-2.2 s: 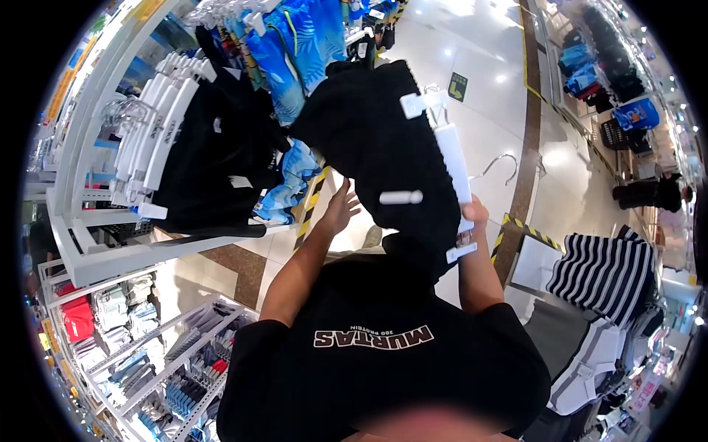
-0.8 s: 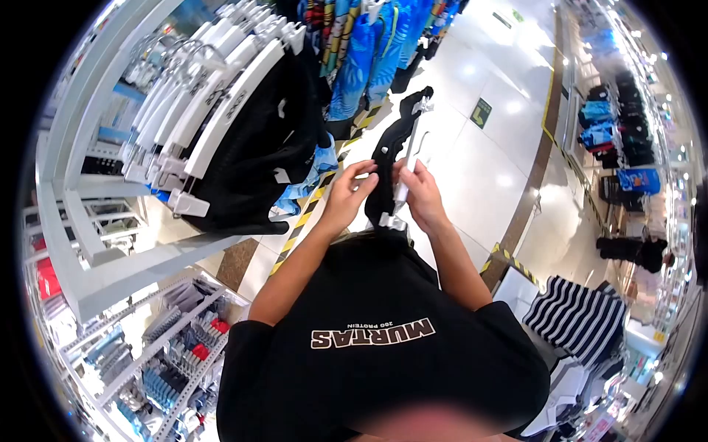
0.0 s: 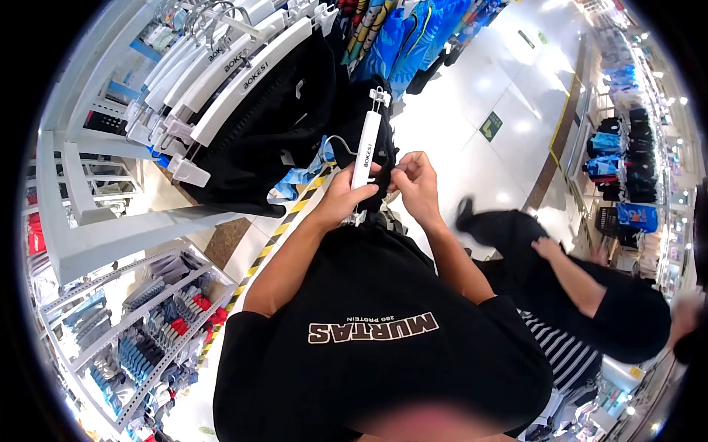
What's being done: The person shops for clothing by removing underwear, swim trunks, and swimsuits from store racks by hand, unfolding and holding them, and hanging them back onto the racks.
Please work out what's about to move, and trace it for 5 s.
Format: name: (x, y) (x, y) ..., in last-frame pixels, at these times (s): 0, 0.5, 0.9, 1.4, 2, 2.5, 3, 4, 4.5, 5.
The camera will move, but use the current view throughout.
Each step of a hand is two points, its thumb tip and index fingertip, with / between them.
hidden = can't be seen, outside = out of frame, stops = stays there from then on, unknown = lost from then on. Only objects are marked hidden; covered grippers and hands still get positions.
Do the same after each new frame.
black shorts on a white hanger: (376, 149) (378, 158) (381, 153) (372, 149) (363, 157) (371, 155) (310, 144) (268, 135) stops
blue leaf-print swim shorts on a hanger: (412, 42) (412, 42) (412, 42) (412, 42) (412, 42) (412, 42) (412, 42) (412, 42) (434, 28) (479, 42)
left hand: (376, 191)/(377, 169) (381, 195)/(377, 186) (370, 189)/(367, 178) (357, 193)/(355, 178) (342, 191)/(342, 172) (348, 198)/(350, 181) (252, 194)/(233, 151) (439, 69)/(433, 41) outside (508, 38)/(501, 26)
right hand: (394, 170)/(402, 163) (391, 182)/(401, 177) (398, 186)/(405, 181) (418, 163)/(421, 153) (418, 166)/(414, 172) (365, 173)/(367, 147) (307, 83)/(321, 85) (406, 135)/(405, 131) (454, 137)/(451, 135) (506, 94)/(498, 86)

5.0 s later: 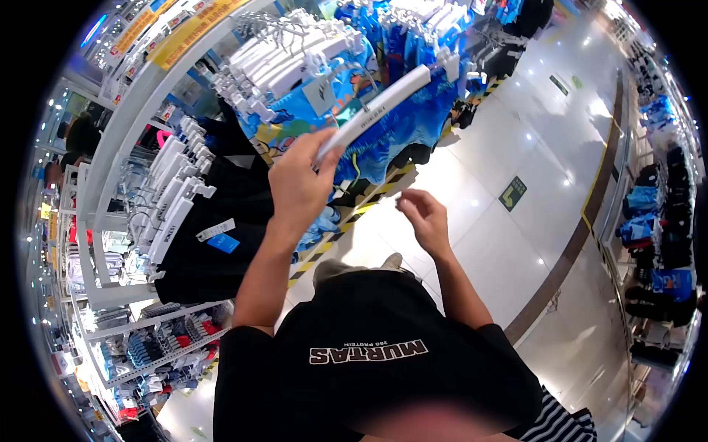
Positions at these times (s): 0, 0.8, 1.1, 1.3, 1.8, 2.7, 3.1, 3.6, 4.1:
blue leaf-print swim shorts on a hanger: (393, 130) (444, 214) (444, 214) (435, 214) (419, 212) (472, 223) (470, 230) (481, 221) (469, 222)
left hand: (341, 149)/(333, 134) (445, 226)/(440, 216) (436, 225)/(440, 219) (431, 227)/(432, 219) (410, 223)/(410, 207) (406, 202)/(404, 208) (385, 195)/(394, 195) (391, 234)/(393, 214) (380, 216)/(386, 218)
right hand: (403, 203)/(402, 190) (451, 233)/(453, 222) (443, 232)/(449, 221) (432, 228)/(441, 212) (423, 227)/(426, 212) (513, 250)/(499, 222) (517, 240)/(503, 225) (521, 231)/(504, 212) (518, 228)/(500, 210)

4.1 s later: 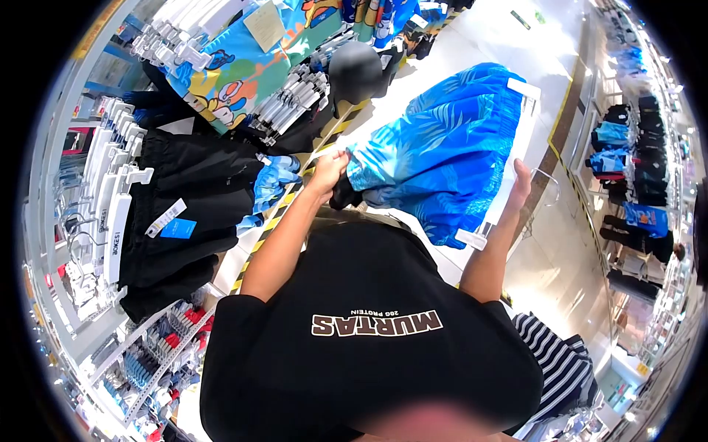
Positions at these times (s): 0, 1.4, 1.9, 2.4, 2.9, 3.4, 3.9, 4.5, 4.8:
blue leaf-print swim shorts on a hanger: (445, 152) (429, 145) (425, 148) (394, 150) (269, 113) (273, 75) (296, 63) stops
left hand: (348, 157)/(355, 157) (387, 158)/(388, 161) (370, 139)/(382, 144) (330, 150)/(333, 146) (241, 142)/(252, 129) (252, 149)/(255, 147) (280, 140)/(281, 140) (319, 146)/(312, 148) (382, 97)/(377, 98)
right hand: (517, 160)/(492, 139) (450, 149)/(449, 141) (450, 151)/(448, 142) (415, 129)/(419, 112) (285, 2)/(274, 8) (254, 10)/(253, 8) outside outside outside

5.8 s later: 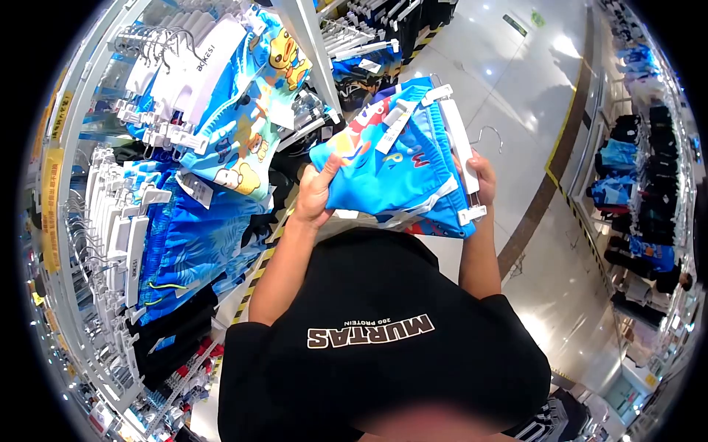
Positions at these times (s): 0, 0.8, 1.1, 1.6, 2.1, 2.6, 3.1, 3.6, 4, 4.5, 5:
blue cartoon-print kids' swim trunks on a hanger: (400, 160) (357, 156) (369, 159) (365, 163) (380, 146) (376, 165) (343, 144) (229, 141) (241, 139) (255, 118) (257, 120)
left hand: (335, 155)/(352, 147) (359, 171)/(361, 160) (368, 180)/(368, 162) (366, 178)/(365, 165) (386, 194)/(385, 173) (353, 175)/(347, 161) (366, 210)/(344, 171) (230, 176)/(214, 160) (199, 169)/(206, 159) (233, 159)/(232, 154) (269, 159)/(262, 161)
right hand: (472, 158)/(446, 142) (369, 172)/(368, 163) (373, 175)/(383, 160) (384, 171)/(387, 153) (386, 173)/(390, 152) (384, 171)/(388, 154) (348, 139)/(352, 127) (205, 92)/(227, 53) (208, 105)/(233, 57) (312, 124)/(309, 107) (415, 189)/(415, 184)

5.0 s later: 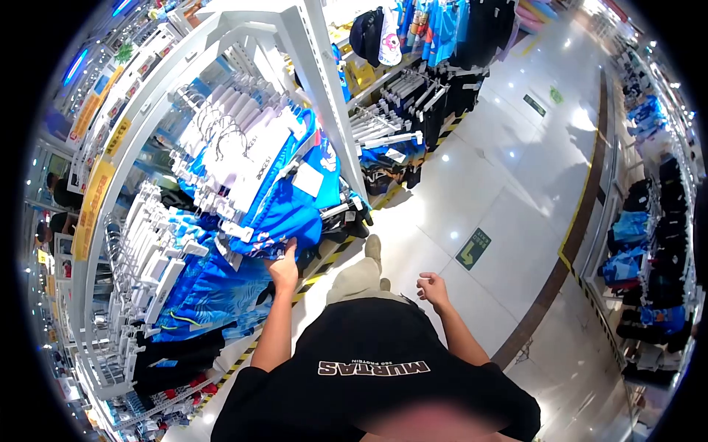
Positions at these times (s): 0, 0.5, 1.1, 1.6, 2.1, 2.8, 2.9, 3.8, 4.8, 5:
hanger with blue and lilac swim caps: (389, 39) (389, 39) (373, 36) (372, 24) (453, 84) (474, 115) (472, 115) (470, 97) (454, 99) (448, 97)
left hand: (293, 240)/(287, 240) (362, 221)/(360, 220) (369, 163)/(368, 163) (370, 158)/(369, 158) (390, 123)/(402, 135) (405, 120)/(404, 125) (403, 122)/(401, 127) (406, 122)/(397, 115) (391, 100)/(396, 100) (392, 98)/(387, 99)
right hand: (419, 281)/(420, 276) (410, 201)/(411, 197) (355, 16)/(354, 23) outside/(363, 8) (448, 58)/(431, 56) (469, 80)/(449, 77) (467, 80)/(447, 78) (461, 84)/(443, 85) (458, 72)/(435, 79) (449, 67)/(426, 72)

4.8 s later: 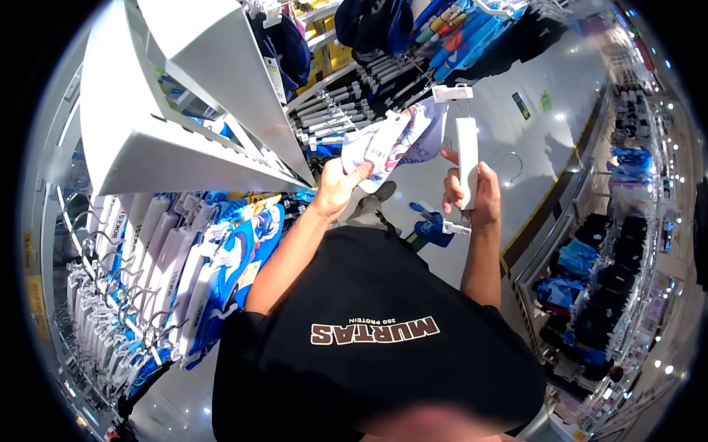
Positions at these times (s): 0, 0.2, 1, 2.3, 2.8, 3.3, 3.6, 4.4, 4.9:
hanger with blue and lilac swim caps: (454, 157) (447, 149) (460, 137) (394, 45) (358, 26) stops
turquoise kids' swim trunks on a hanger: (478, 39) (478, 39) (478, 39) (478, 39) (478, 39) (478, 39) (550, 38) (544, 126) (538, 128)
left hand: (370, 164)/(377, 157) (372, 155)/(364, 141) (372, 175)/(379, 171) (352, 175)/(353, 174) (360, 181)/(361, 180) (403, 159)/(400, 159) (440, 146)/(435, 147) (504, 110)/(507, 113) (523, 118)/(516, 115)
right hand: (482, 162)/(443, 149) (475, 153)/(437, 138) (473, 128)/(474, 121) (416, 1)/outside (450, 47)/(435, 48) (522, 4)/(513, 11) (545, 13)/(541, 21) (589, 119)/(580, 116) (582, 127)/(572, 128)

